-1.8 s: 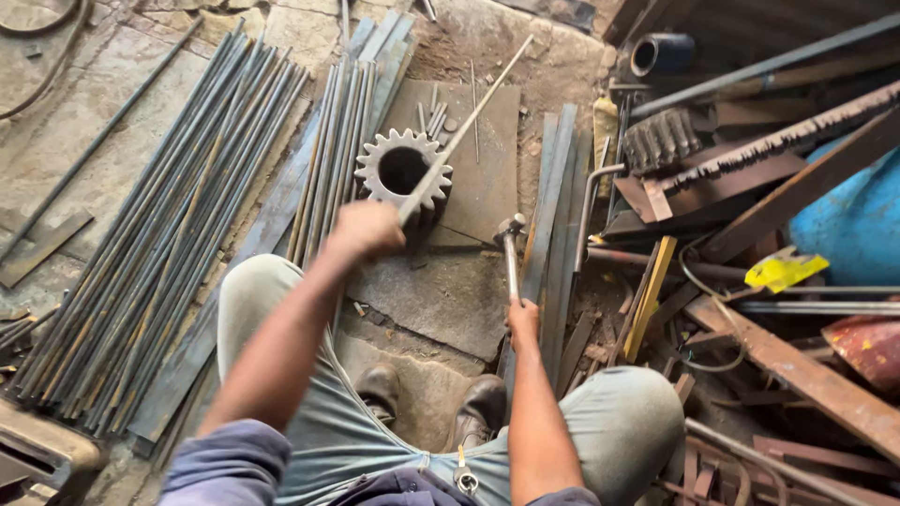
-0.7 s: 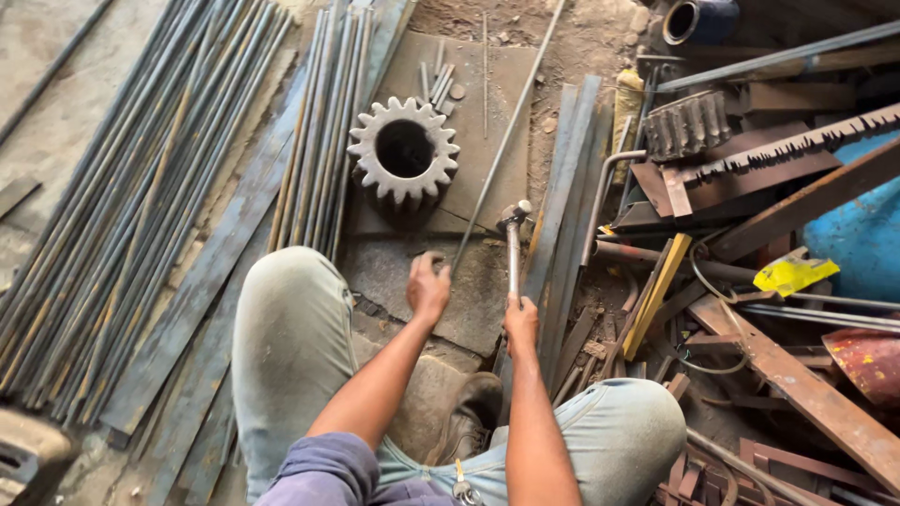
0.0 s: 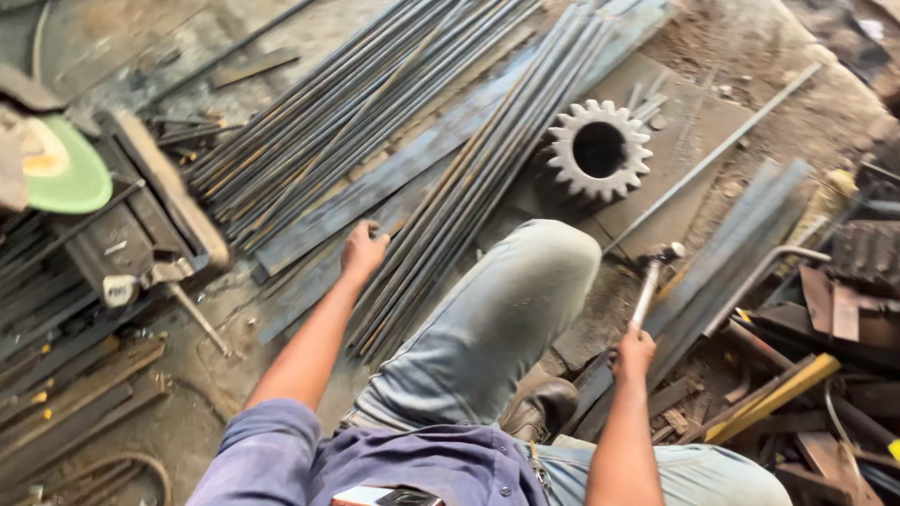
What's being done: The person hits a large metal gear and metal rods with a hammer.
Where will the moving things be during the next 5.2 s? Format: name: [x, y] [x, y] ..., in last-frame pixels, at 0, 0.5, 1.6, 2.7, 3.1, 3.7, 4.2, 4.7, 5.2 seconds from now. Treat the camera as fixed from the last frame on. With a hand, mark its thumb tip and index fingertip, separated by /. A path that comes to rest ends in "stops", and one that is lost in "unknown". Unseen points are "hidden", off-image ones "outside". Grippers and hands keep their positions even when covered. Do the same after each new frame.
metal-handled hammer: [645, 298] [643, 299] [636, 303] [622, 334] [622, 337] [694, 263] [661, 214] [665, 204] [633, 300]
rusty metal rod: hidden hidden [583, 136] [821, 153] [822, 151] [644, 131] [665, 136] [635, 155] [621, 175]
left hand: [390, 234]/[379, 223] [386, 259]/[377, 251] [462, 246]/[462, 231] [799, 215]/[808, 268] [808, 204]/[803, 264] [516, 236]/[507, 252] [551, 228]/[541, 243] [504, 259]/[497, 272] [511, 258]/[502, 274]
right hand: [634, 314]/[623, 326] [632, 317]/[622, 331] [624, 326]/[613, 338] [623, 329]/[611, 337] [625, 328]/[610, 337] [667, 315]/[637, 318] [646, 260]/[637, 263] [653, 258]/[642, 256] [628, 331]/[605, 339]

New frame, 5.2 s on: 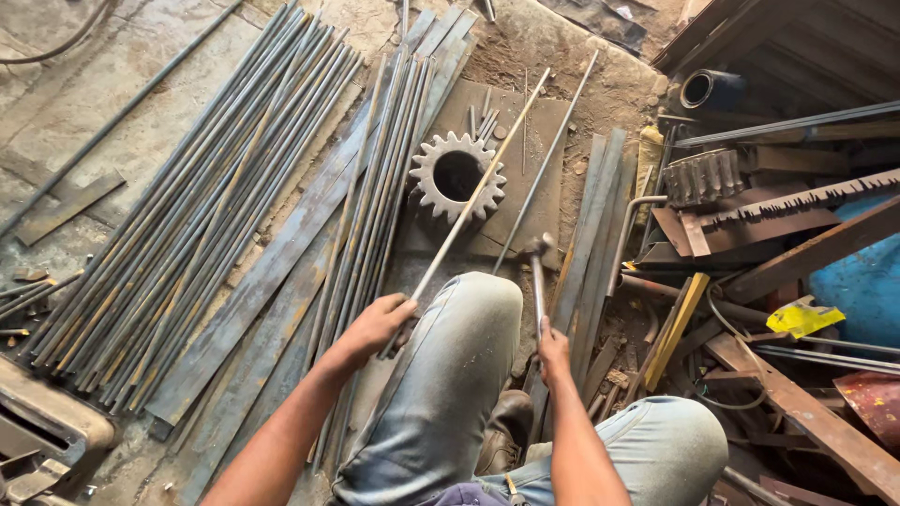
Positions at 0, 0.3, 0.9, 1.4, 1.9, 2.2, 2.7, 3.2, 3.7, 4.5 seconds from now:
metal-handled hammer: [539, 290] [534, 313] [515, 306] [515, 306] [515, 306] [515, 306] [522, 305] [530, 304] [537, 303] [488, 210]
rusty metal rod: [474, 197] [515, 187] [523, 194] [499, 179] [488, 196] [489, 192] [563, 191] [616, 139] [478, 167] [429, 231]
left hand: [415, 307]/[414, 324] [481, 280]/[483, 294] [483, 272]/[489, 288] [483, 256]/[492, 257] [480, 253]/[489, 258] [474, 261]/[482, 270] [564, 250]/[579, 265] [622, 189]/[649, 214] [432, 247]/[430, 263] [365, 308]/[360, 306]
right hand: [547, 318]/[533, 333] [533, 318]/[536, 323] [496, 504]/[463, 502] outside/[433, 499] outside outside [619, 298]/[591, 284] [508, 317]/[520, 308] [532, 312]/[545, 305] [498, 242]/[509, 231]

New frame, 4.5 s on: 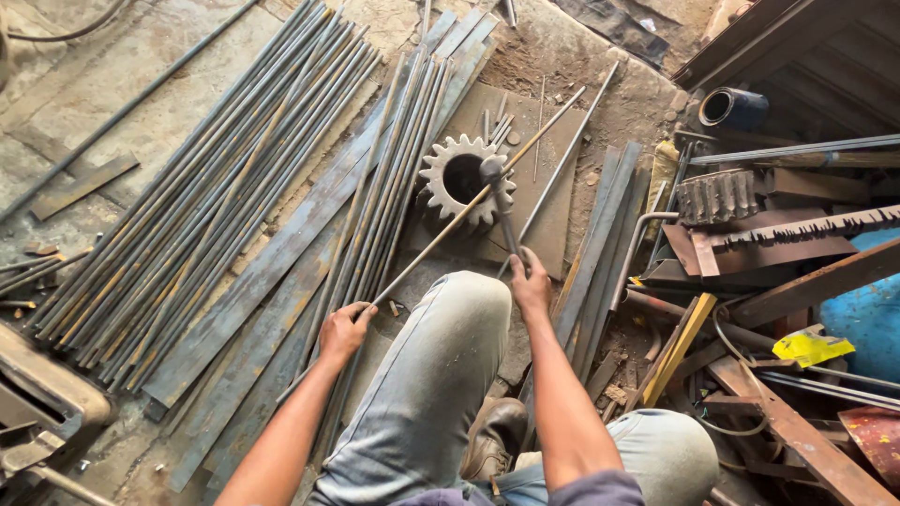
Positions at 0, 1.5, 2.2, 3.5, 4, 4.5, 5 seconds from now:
metal-handled hammer: [505, 219] [499, 240] hidden [563, 208] [579, 180] [541, 209] [526, 223]
rusty metal rod: [443, 235] [552, 212] [511, 220] [399, 286] [358, 319] [333, 336] [327, 330]
left hand: [374, 308]/[369, 306] [549, 225]/[564, 247] [506, 219]/[526, 237] [332, 352]/[331, 353] [287, 387]/[285, 382] [254, 416]/[246, 418] [255, 409]/[241, 409]
right hand: [512, 251]/[524, 241] [516, 297]/[520, 288] [511, 322]/[502, 333] [558, 265]/[540, 278] [577, 243]/[554, 256] [545, 237]/[529, 263] [530, 249]/[520, 274]

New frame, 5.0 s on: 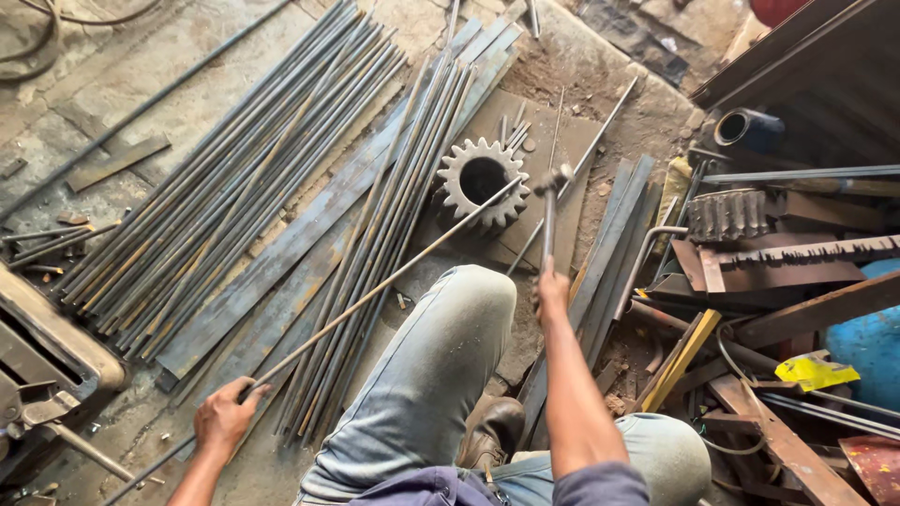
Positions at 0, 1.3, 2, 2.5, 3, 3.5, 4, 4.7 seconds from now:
metal-handled hammer: [550, 229] [556, 341] [554, 329] [586, 271] [541, 237] [560, 290] [564, 304] hidden
rusty metal rod: [345, 315] [615, 201] [602, 192] [530, 169] [556, 152] [537, 174] [635, 170] [680, 151]
left hand: [269, 383]/[256, 381] [610, 254]/[648, 264] [577, 243]/[597, 266] [434, 283]/[433, 294] [479, 240]/[475, 254] [456, 272]/[456, 290] [612, 246]/[629, 261] [679, 221]/[706, 233]
right hand: [551, 256]/[538, 280] [551, 340]/[539, 367] [557, 340]/[537, 362] [583, 322]/[561, 335] [553, 276]/[552, 281] [563, 325]/[554, 341] [556, 336]/[547, 342] [555, 336]/[543, 345]

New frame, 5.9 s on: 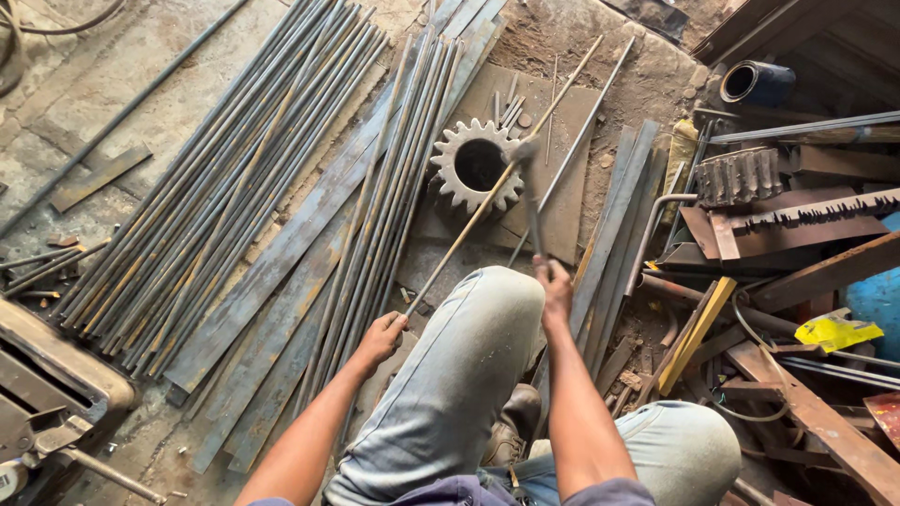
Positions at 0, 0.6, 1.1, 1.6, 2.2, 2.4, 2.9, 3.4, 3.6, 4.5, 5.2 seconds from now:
metal-handled hammer: [532, 211] [558, 284] hidden hidden [569, 275] [590, 234] [540, 199] [536, 211] [553, 208] [556, 291] [563, 291]
rusty metal rod: [488, 198] [526, 204] [633, 185] [639, 186] [503, 183] [473, 214] [409, 275] [375, 313] [379, 310] [117, 47] [482, 129]
left hand: [404, 319]/[406, 333] [489, 281]/[496, 297] [630, 215]/[656, 237] [636, 208]/[654, 234] [429, 275]/[426, 283] [398, 298]/[391, 304] [336, 352]/[332, 353] [298, 395]/[294, 399] [299, 395]/[295, 401] [173, 114]/[223, 134] [441, 165]/[452, 160]
right hand: [542, 253]/[538, 271] [554, 311]/[553, 327] [552, 318]/[547, 327] [551, 319]/[546, 326] [563, 305]/[550, 325] [579, 288]/[563, 300] [548, 244]/[540, 263] [551, 245]/[543, 262] [556, 258]/[542, 272] [554, 299]/[546, 323] [563, 304]/[555, 325]

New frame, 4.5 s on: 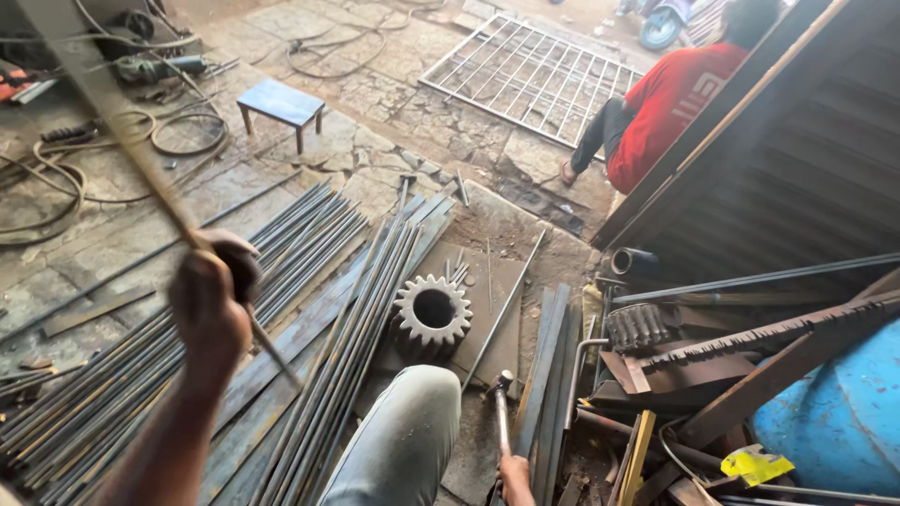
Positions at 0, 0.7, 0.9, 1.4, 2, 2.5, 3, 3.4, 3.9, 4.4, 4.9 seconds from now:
metal-handled hammer: [502, 422] [510, 423] [512, 423] [514, 432] [514, 440] [514, 420] [517, 396] [491, 333] [515, 293] [517, 300] [528, 396]
rusty metal rod: [183, 228] [419, 277] [448, 302] [511, 300] [511, 289] [462, 312] [422, 352] [348, 432] [326, 457] [322, 459] [378, 407]
left hand: [205, 265]/[232, 277] [388, 303]/[396, 299] [423, 355]/[433, 336] [516, 337]/[544, 342] [512, 313]/[535, 336] [450, 310]/[474, 327] [356, 437]/[355, 436] outside/[278, 505] outside outside [302, 491]/[296, 474]
right hand: [501, 430]/[495, 456] [511, 436]/[505, 459] [511, 436]/[505, 459] [512, 436]/[504, 459] [513, 439]/[505, 461] [515, 439]/[507, 463] [518, 429]/[507, 449] [493, 378]/[492, 387] [511, 346]/[505, 356] [514, 346]/[504, 361] [526, 411]/[519, 431]

